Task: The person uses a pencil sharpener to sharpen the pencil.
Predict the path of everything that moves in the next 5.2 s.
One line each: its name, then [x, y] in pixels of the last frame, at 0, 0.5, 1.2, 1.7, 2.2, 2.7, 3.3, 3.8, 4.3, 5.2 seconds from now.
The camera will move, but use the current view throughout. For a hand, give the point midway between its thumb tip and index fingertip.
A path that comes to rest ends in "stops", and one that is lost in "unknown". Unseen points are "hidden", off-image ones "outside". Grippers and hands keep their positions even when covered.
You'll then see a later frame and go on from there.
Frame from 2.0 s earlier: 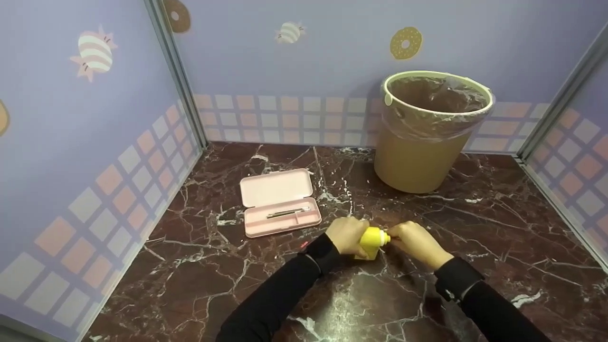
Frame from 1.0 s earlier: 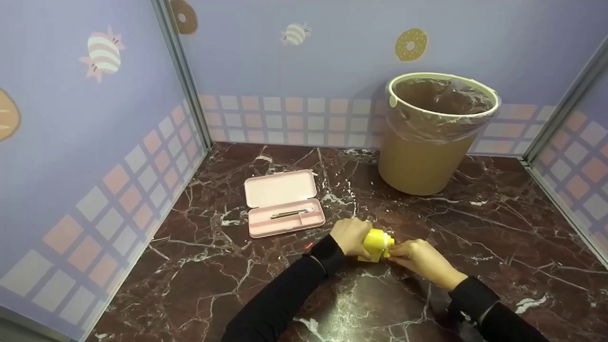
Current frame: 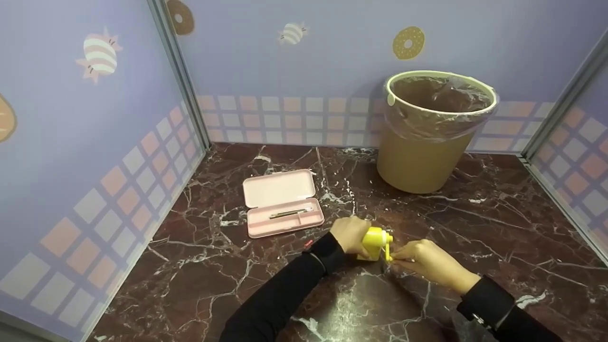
right hand: [387, 258] [391, 253] [394, 226] [388, 220] [386, 223] [388, 246] [384, 251] [386, 257] [387, 259] [396, 242]

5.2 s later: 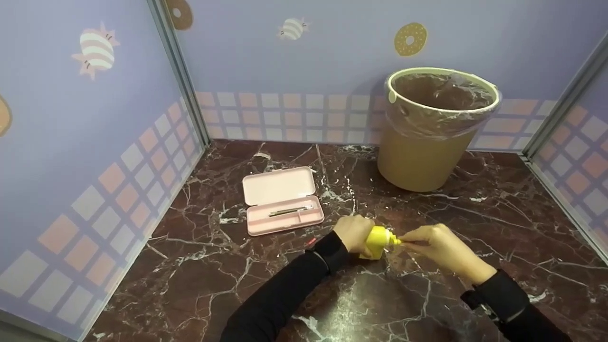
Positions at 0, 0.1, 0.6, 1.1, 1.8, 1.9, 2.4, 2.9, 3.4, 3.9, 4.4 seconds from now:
right hand: [397, 241] [397, 237] [395, 222] [391, 217] [388, 228] [389, 232] [387, 246] [386, 251] [389, 256] [397, 246] [397, 223]

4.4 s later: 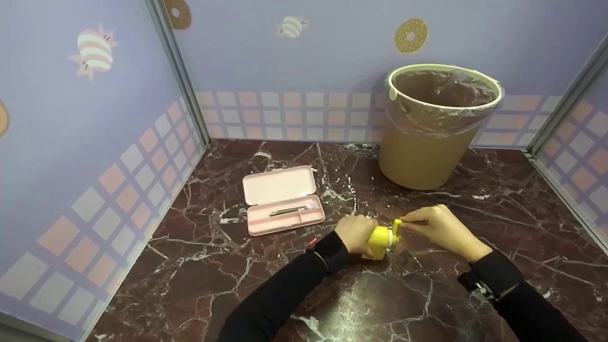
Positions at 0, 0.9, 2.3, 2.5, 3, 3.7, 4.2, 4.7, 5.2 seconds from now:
right hand: [398, 222] [392, 233] [400, 242] [401, 237] [398, 222] [390, 226] [389, 247] [396, 257] [399, 242]

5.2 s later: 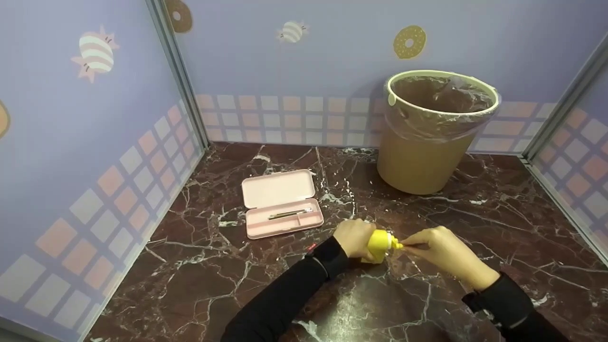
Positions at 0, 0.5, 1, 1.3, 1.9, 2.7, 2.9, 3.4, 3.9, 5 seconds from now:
right hand: [398, 246] [395, 224] [388, 231] [391, 244] [388, 255] [399, 240] [396, 228] [390, 227] [390, 248] [398, 246]

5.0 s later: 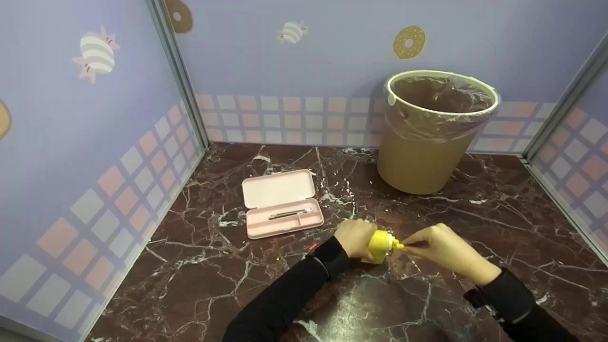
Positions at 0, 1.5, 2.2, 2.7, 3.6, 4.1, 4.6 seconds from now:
right hand: [398, 245] [390, 251] [390, 259] [398, 249] [390, 241] [390, 252] [392, 246]

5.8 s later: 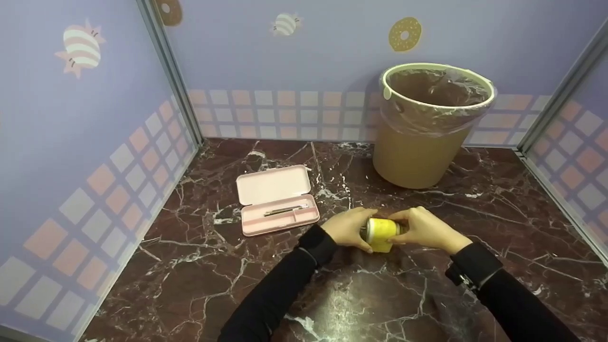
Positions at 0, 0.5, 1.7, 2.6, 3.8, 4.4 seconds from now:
left hand: [371, 227] [356, 225] [354, 225] [352, 225] [346, 225] [343, 224]

